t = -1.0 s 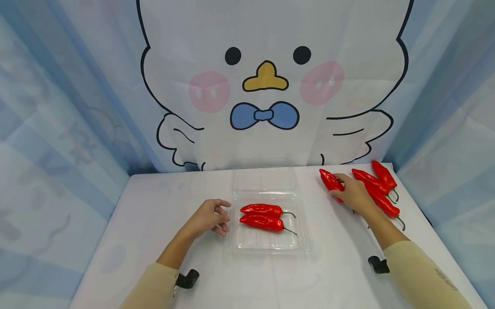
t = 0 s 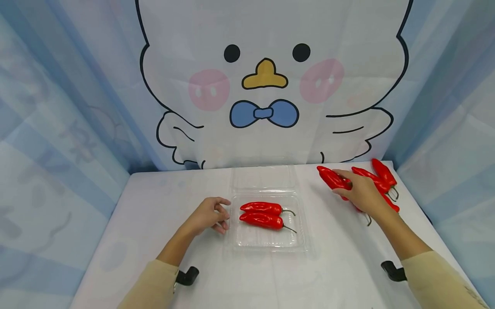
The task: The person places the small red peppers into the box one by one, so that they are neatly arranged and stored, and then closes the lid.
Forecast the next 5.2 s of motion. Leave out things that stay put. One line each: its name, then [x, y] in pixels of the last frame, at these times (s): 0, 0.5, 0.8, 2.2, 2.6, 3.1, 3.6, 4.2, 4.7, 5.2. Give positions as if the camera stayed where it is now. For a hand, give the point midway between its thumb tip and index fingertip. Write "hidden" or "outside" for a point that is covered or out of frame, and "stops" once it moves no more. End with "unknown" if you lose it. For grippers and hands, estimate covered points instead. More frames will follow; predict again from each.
red pepper: [333, 181] [325, 183] [318, 183] [271, 211] [264, 221] [260, 227] stops
right hand: [334, 182] [326, 184] [319, 185] [273, 212] [265, 222] [262, 227] stops

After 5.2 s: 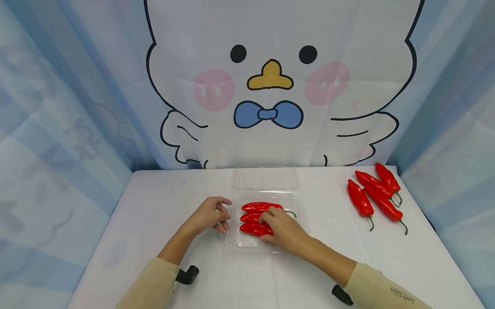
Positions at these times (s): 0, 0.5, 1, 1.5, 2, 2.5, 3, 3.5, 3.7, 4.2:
right hand: [263, 231] [262, 231] [263, 231] [262, 230] [270, 225] [288, 213] [316, 202] [341, 199] [350, 198] [359, 202]

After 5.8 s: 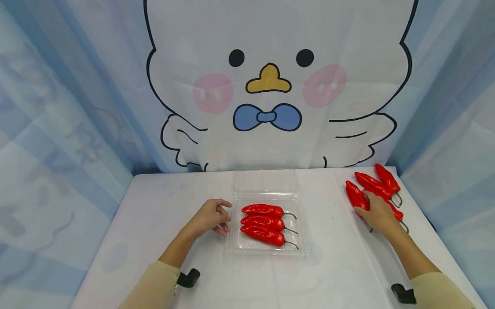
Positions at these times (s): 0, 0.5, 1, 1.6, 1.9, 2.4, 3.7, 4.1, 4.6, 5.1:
red pepper: [357, 198] [356, 197] [349, 195] [336, 194] [326, 194] [308, 199] [265, 231] [260, 234] [258, 238] [258, 242]
right hand: [360, 202] [357, 200] [350, 198] [338, 196] [328, 197] [310, 201] [269, 230] [264, 235] [260, 239] [260, 240]

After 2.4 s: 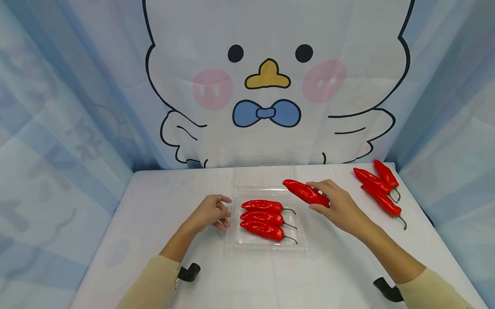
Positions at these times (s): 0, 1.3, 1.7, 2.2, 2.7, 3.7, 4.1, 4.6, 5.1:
red pepper: [307, 194] [264, 225] [260, 229] [258, 233] [258, 236] stops
right hand: [309, 196] [268, 224] [264, 230] [260, 233] [260, 235] [266, 235] stops

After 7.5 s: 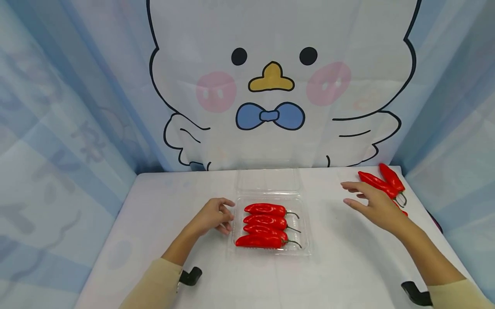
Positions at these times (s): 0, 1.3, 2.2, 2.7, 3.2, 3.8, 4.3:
right hand: [343, 194] [388, 205] stops

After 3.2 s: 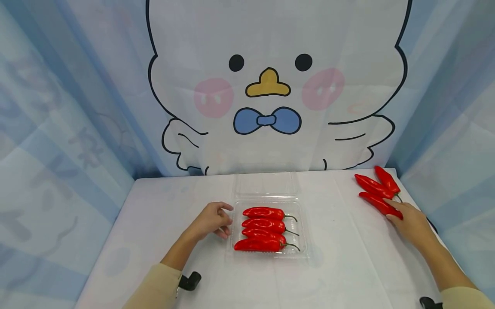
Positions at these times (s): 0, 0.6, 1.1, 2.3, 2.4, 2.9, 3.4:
red pepper: [381, 206] [382, 205] [380, 203] [346, 196] [341, 196] [319, 196] [303, 198]
right hand: [387, 210] [388, 210] [386, 208] [353, 201] [348, 201] [327, 201] [309, 201]

